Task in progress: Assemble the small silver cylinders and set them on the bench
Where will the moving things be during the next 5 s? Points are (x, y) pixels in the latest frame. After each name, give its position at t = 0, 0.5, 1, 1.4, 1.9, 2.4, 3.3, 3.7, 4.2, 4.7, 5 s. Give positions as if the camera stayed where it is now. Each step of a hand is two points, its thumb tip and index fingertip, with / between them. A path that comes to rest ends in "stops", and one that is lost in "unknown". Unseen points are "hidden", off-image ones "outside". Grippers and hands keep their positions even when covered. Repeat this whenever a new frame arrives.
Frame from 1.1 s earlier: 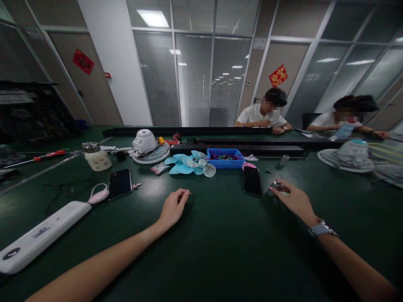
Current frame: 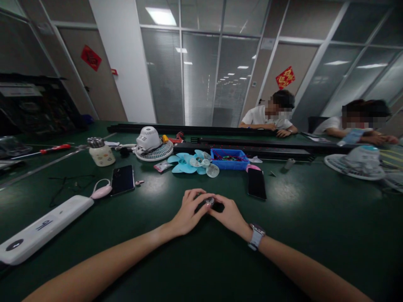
small silver cylinder: (210, 204) (210, 204) (210, 207) (237, 194) (291, 193) (289, 193) (289, 193) (289, 193) (289, 192) (239, 196) (214, 207)
tiny dark metal insert: hidden hidden (197, 205) (200, 203) (196, 205) (196, 205) (293, 185) (292, 185) (266, 192) (235, 200) (213, 205)
left hand: (166, 204)/(172, 195) (165, 195)/(168, 193) (154, 201)/(155, 200) (154, 200)/(154, 196) (148, 192)/(150, 190) (147, 191)/(148, 190) (148, 193)/(149, 191) (148, 193)/(149, 191) (148, 193)/(149, 191) (156, 200)/(158, 193) (162, 208)/(168, 195)
right hand: (165, 209)/(164, 198) (164, 211)/(163, 200) (164, 212)/(164, 198) (188, 194)/(189, 184) (241, 188)/(246, 186) (167, 206)/(165, 198) (248, 183)/(247, 182) (249, 183)/(247, 182) (243, 186)/(244, 185) (195, 194)/(193, 188) (165, 211)/(165, 201)

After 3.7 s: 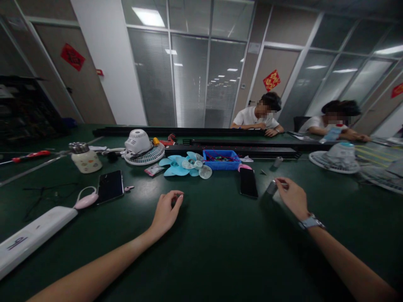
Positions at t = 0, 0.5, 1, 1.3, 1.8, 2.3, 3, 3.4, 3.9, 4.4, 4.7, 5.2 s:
small silver cylinder: (272, 188) (272, 187) (227, 194) (205, 206) (202, 211) (201, 210) (202, 211) (270, 184) (271, 189) stops
tiny dark metal insert: (275, 180) (253, 188) (225, 198) (204, 205) (196, 204) (189, 203) (190, 205) (190, 205) (190, 205) (207, 191) (274, 177) (274, 181)
left hand: (140, 196)/(141, 194) (141, 196)/(141, 195) (148, 203)/(150, 196) (154, 211)/(160, 197) (159, 203)/(162, 201) (145, 205)/(147, 201) (142, 199)/(144, 194) (138, 196)/(139, 192) (137, 195)/(134, 190) stops
right hand: (237, 181)/(236, 180) (232, 183)/(233, 183) (186, 195)/(185, 189) (158, 214)/(158, 204) (157, 220)/(157, 207) (157, 221)/(157, 206) (158, 220)/(158, 205) (224, 184)/(228, 181) (182, 197)/(179, 187) (168, 191)/(168, 190) (232, 176)/(230, 177) (234, 179)/(233, 179)

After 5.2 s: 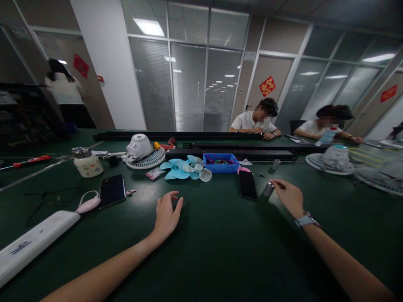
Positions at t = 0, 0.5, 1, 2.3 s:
small silver cylinder: (268, 190) (269, 189) (214, 207) (200, 217)
tiny dark metal insert: (271, 182) (248, 191) (217, 203) (192, 202)
left hand: (139, 198)/(136, 193) (140, 199)/(136, 194) (140, 200)/(136, 193) (149, 204)/(150, 202)
right hand: (233, 181)/(232, 182) (225, 187)/(229, 182) (171, 214)/(171, 202) (156, 226)/(155, 211)

